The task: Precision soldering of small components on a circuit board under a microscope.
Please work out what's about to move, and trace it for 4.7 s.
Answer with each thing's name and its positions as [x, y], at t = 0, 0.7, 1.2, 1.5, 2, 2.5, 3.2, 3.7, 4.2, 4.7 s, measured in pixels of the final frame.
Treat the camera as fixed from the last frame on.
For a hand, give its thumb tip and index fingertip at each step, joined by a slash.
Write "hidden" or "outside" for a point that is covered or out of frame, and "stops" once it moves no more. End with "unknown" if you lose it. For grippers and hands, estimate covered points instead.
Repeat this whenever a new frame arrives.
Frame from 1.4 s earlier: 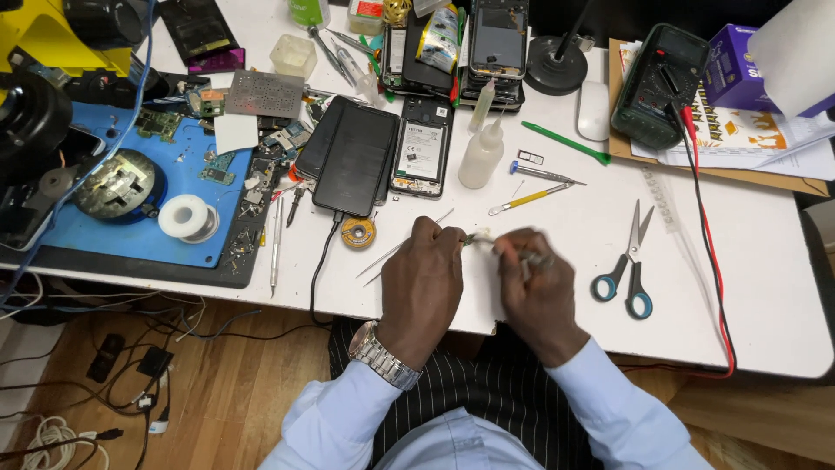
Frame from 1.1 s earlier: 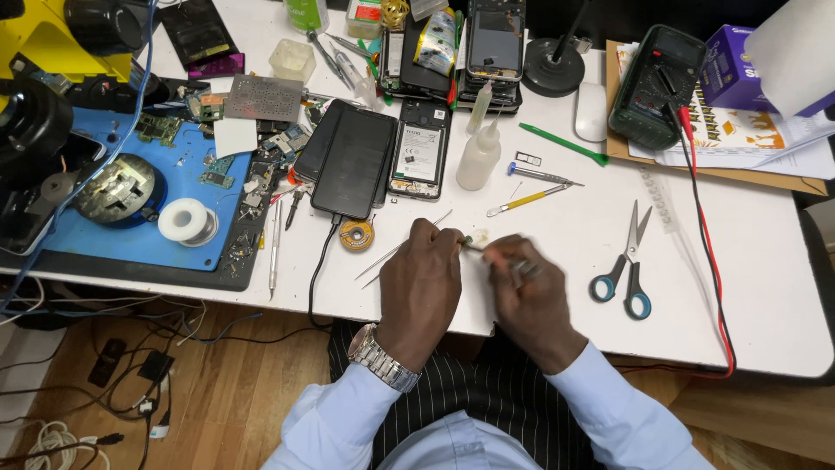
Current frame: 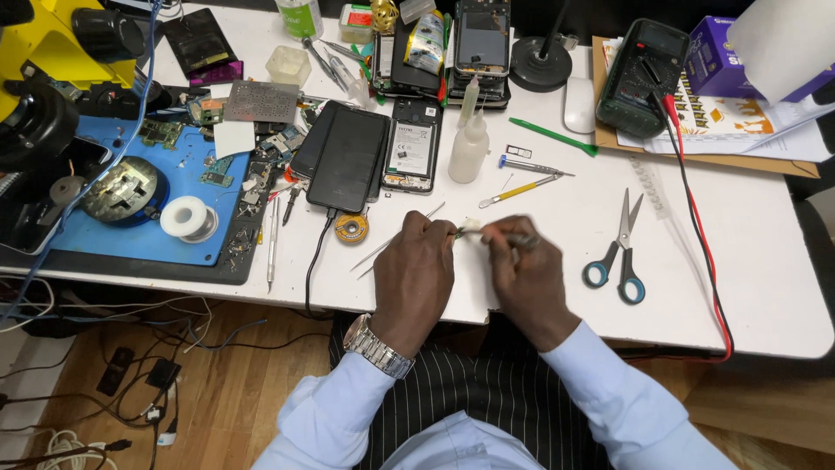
small green circuit board: [458, 232] [503, 246] [540, 325] [543, 334] [543, 333] [543, 332] [543, 334] [546, 337] [543, 334] [538, 332]
double-ended metal cleaning brush: [502, 236] [582, 214] [668, 256] [669, 261] [671, 261] [675, 262] [674, 264] [676, 269] [672, 265] [704, 291]
left hand: [445, 239]/[449, 234] [484, 254]/[502, 236] [503, 343]/[497, 311] [499, 341]/[483, 310] [505, 347]/[482, 317] [512, 351]/[484, 323] [515, 352]/[485, 322] [509, 343]/[483, 316] [516, 348]/[482, 319] [513, 348]/[494, 298]
right hand: [490, 230]/[490, 237] [548, 238]/[549, 213] [566, 334]/[659, 286] [556, 341]/[661, 294] [563, 340]/[664, 292] [561, 341]/[669, 296] [563, 342]/[666, 297] [563, 351]/[664, 305] [559, 346]/[660, 303] [567, 364]/[668, 339]

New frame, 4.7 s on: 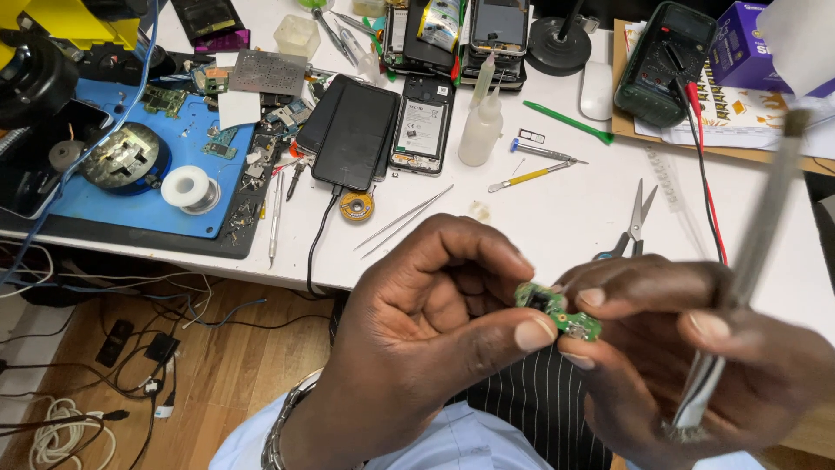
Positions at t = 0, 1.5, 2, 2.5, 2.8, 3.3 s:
small green circuit board: [558, 312] [609, 379] [603, 376] [599, 369] [569, 311] [246, 143]
double-ended metal cleaning brush: [744, 274] hidden [772, 407] [776, 393] [692, 350] [535, 220]
left hand: [533, 326]/[513, 274] [555, 371]/[534, 328] [549, 368]/[526, 330] [544, 363]/[522, 330] [542, 333]/[544, 292] [223, 150]/[239, 128]

